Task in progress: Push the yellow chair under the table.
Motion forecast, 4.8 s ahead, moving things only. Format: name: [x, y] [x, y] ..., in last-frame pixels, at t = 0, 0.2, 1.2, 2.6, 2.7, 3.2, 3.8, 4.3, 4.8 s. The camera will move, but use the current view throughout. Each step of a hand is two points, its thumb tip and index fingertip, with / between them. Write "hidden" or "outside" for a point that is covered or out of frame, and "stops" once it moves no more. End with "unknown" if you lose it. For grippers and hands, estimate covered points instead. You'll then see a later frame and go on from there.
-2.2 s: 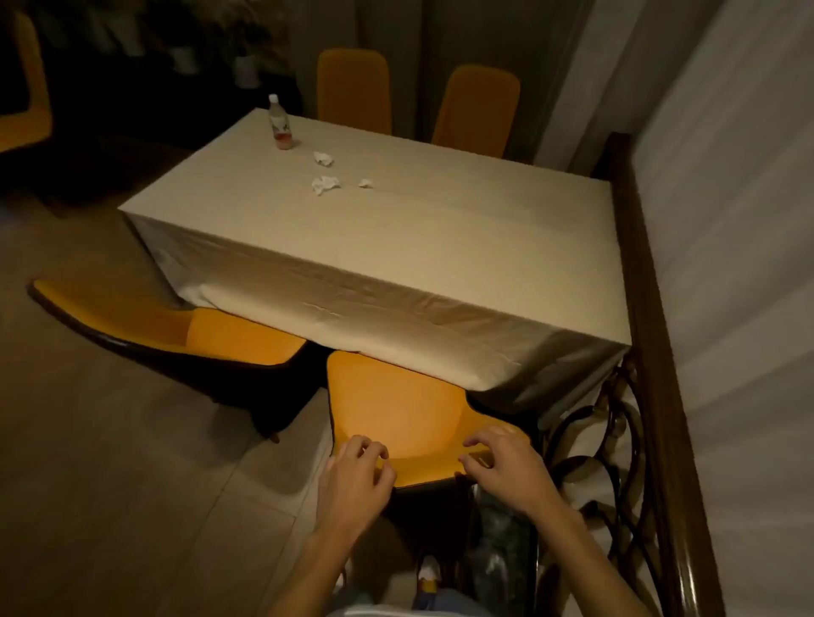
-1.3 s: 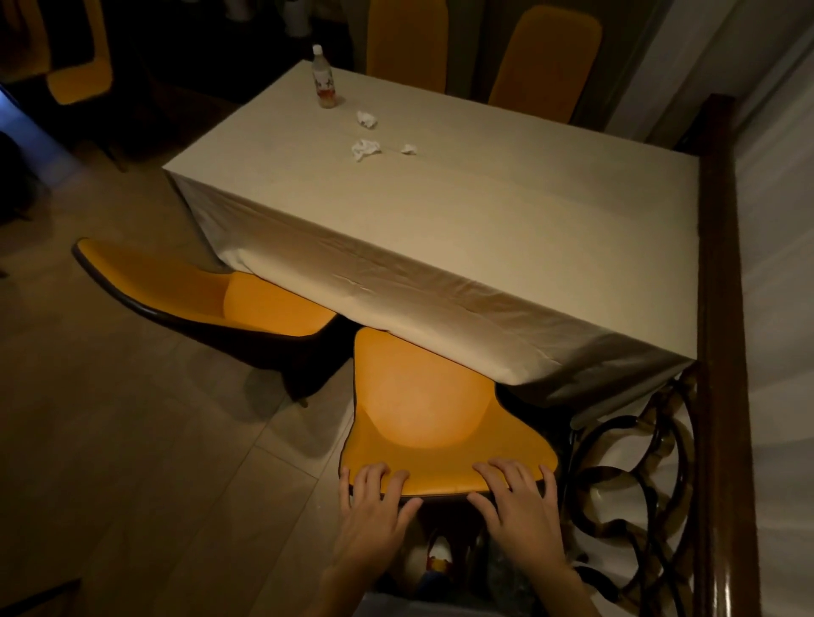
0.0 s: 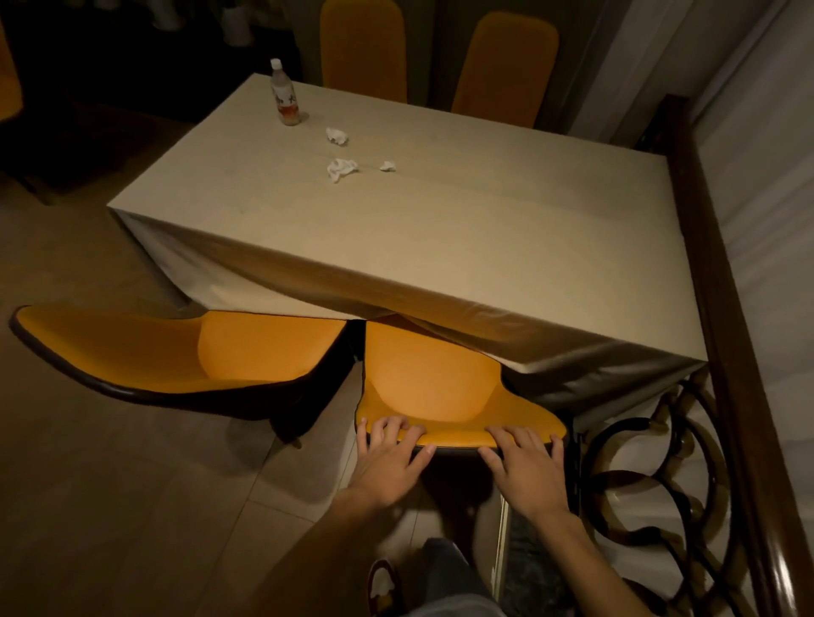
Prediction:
yellow chair: [439, 394] [443, 379] [453, 328] stops
left hand: [430, 443]/[424, 434] [425, 412]/[420, 406] [419, 324]/[418, 320] [419, 285]/[417, 282] [417, 282]/[414, 282] [415, 320]/[413, 314] [336, 346]/[329, 340] [182, 378]/[179, 372] [2, 399]/[9, 390]
right hand: [487, 445]/[490, 426] [480, 417]/[484, 402] [470, 329]/[477, 335] [464, 295]/[471, 293] [466, 295]/[473, 294] [460, 321]/[467, 307] [375, 335]/[377, 317] [229, 370]/[239, 349] [64, 388]/[88, 363]

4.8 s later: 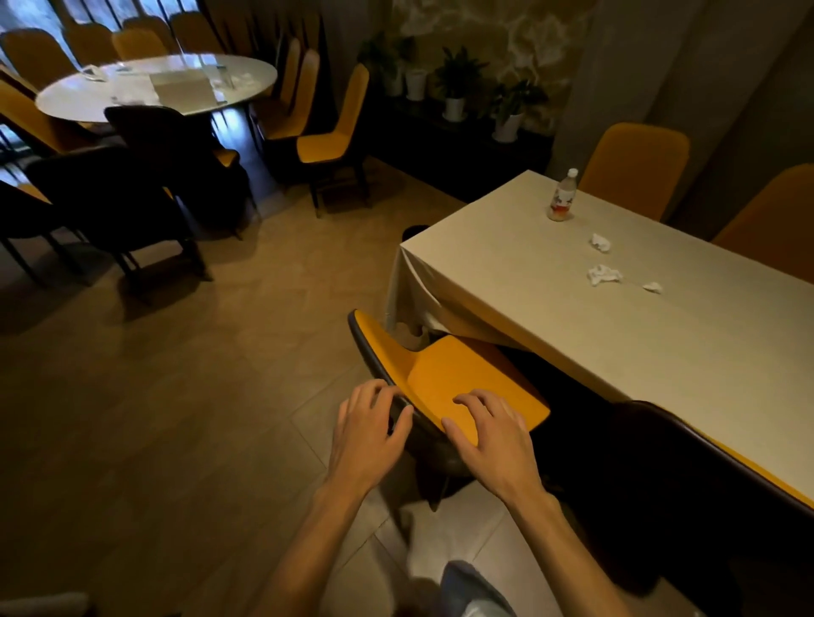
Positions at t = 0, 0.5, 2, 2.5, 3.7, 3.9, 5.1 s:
yellow chair: [439, 388] [439, 388] [442, 391] [442, 398] [482, 386] [487, 384] [507, 379]
left hand: [407, 407]/[401, 397] [383, 332]/[381, 330] [359, 330]/[373, 329] [367, 338]/[376, 341] [440, 316]/[445, 324] [453, 312]/[457, 320] [499, 291]/[500, 299]
right hand: [446, 418]/[453, 400] [411, 344]/[420, 336] [380, 356]/[396, 367] [384, 358]/[402, 374] [464, 340]/[477, 355] [477, 336]/[492, 351] [527, 314]/[538, 323]

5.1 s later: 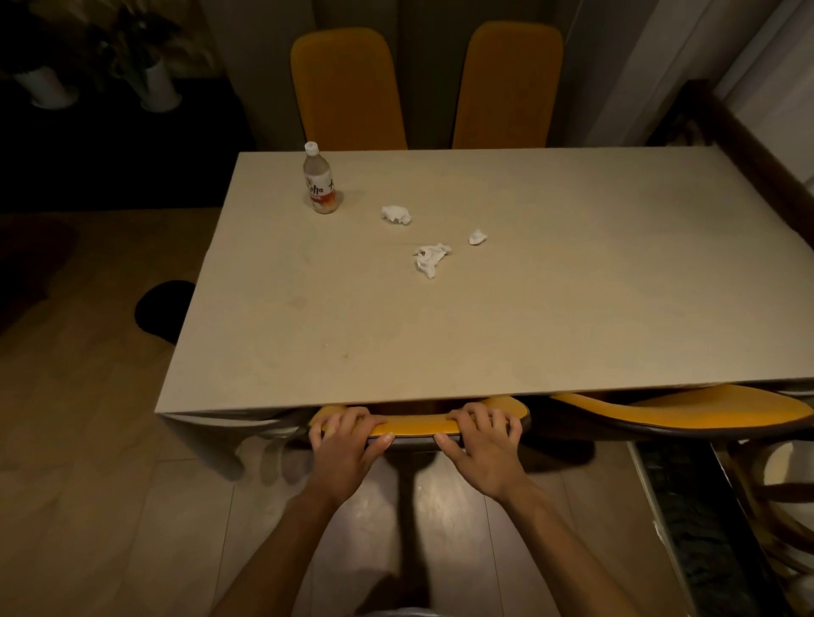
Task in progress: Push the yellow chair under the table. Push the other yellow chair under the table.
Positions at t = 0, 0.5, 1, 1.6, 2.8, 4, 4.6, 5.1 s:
yellow chair: [417, 426] [416, 451] outside stops
left hand: [385, 434]/[383, 423] [377, 447]/[382, 434] [304, 559]/[303, 542] outside outside outside [31, 70]/[45, 78] [107, 35]/[116, 43]
right hand: [441, 433]/[450, 416] [439, 446]/[452, 422] [385, 563]/[402, 535] outside outside outside [66, 72]/[84, 70] [136, 35]/[155, 40]

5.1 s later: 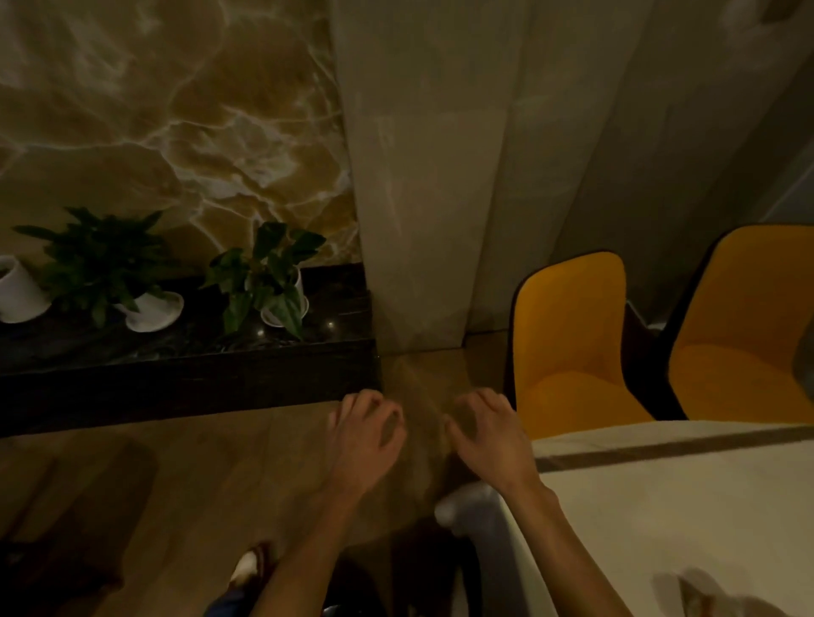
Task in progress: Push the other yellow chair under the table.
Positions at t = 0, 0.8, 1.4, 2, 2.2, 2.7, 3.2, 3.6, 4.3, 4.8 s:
left hand: [398, 426]/[398, 422] [391, 273]/[392, 271] [489, 223]/[489, 222] [574, 233]/[577, 238] [594, 245]/[598, 246] [600, 249]/[603, 252] [580, 255]/[582, 255] [579, 258]/[582, 266] [585, 254]/[583, 270] [588, 259]/[583, 272]
right hand: [445, 417]/[456, 404] [420, 267]/[433, 269] [508, 223]/[518, 230] [594, 237]/[605, 247] [618, 251]/[627, 262] [607, 252]/[612, 269] [567, 255]/[569, 272] [562, 258]/[558, 268] [561, 261]/[555, 282] [561, 267]/[559, 282]

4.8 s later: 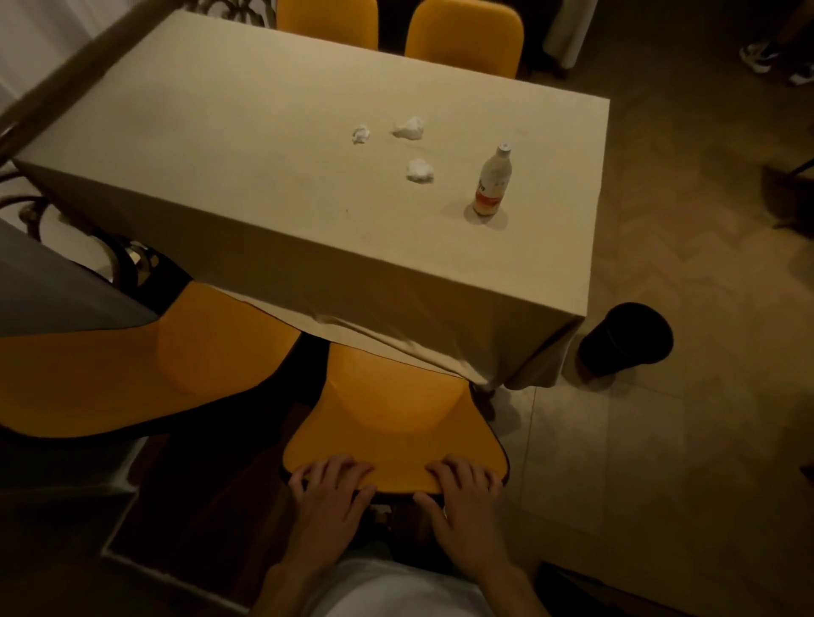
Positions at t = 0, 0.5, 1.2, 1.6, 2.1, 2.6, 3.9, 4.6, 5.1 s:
yellow chair: [397, 426] [391, 383] [394, 355] [393, 346] [390, 328] [396, 312] [395, 292] [414, 296] [414, 296]
left hand: [369, 482]/[373, 476] [360, 406]/[365, 400] [359, 355]/[369, 352] [354, 337]/[362, 341] [347, 303]/[354, 305] [353, 263]/[360, 264] [337, 248]/[346, 246] [204, 266]/[212, 262] [103, 306]/[117, 300]
right hand: [417, 492]/[426, 475] [405, 414]/[414, 405] [395, 361]/[413, 366] [396, 347]/[407, 347] [384, 315]/[397, 319] [387, 266]/[398, 275] [373, 263]/[383, 263] [236, 271]/[251, 262] [136, 303]/[162, 292]

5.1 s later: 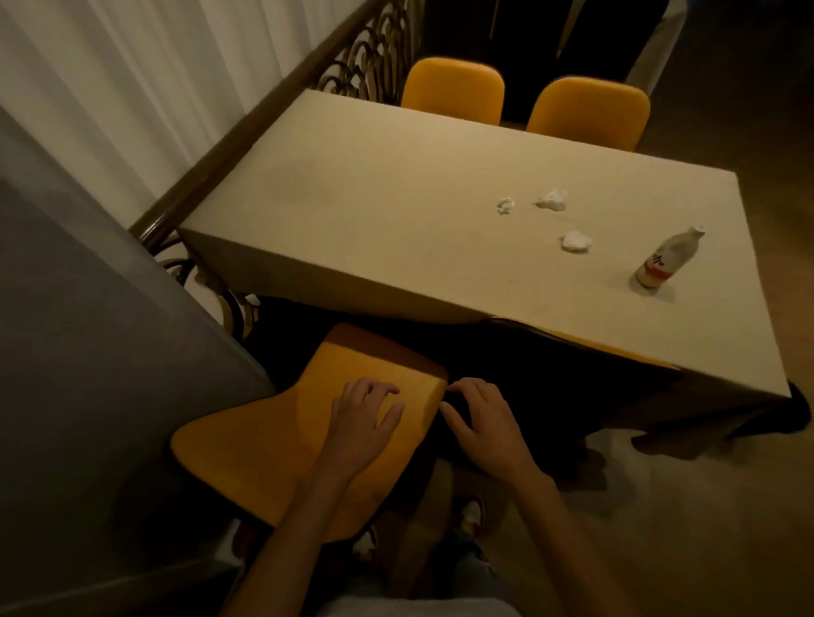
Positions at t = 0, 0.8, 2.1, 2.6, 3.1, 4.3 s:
yellow chair: [312, 439] [312, 439] [343, 419] [344, 429] [343, 436] [374, 374]
left hand: [398, 402]/[398, 393] [312, 450]/[323, 442] [200, 496]/[217, 486] [198, 488]/[225, 466] [214, 481]/[231, 462] [299, 377]/[307, 371]
right hand: [444, 403]/[449, 387] [362, 457]/[387, 430] [241, 507]/[268, 496] [246, 506]/[275, 495] [246, 499]/[276, 495] [334, 386]/[356, 387]

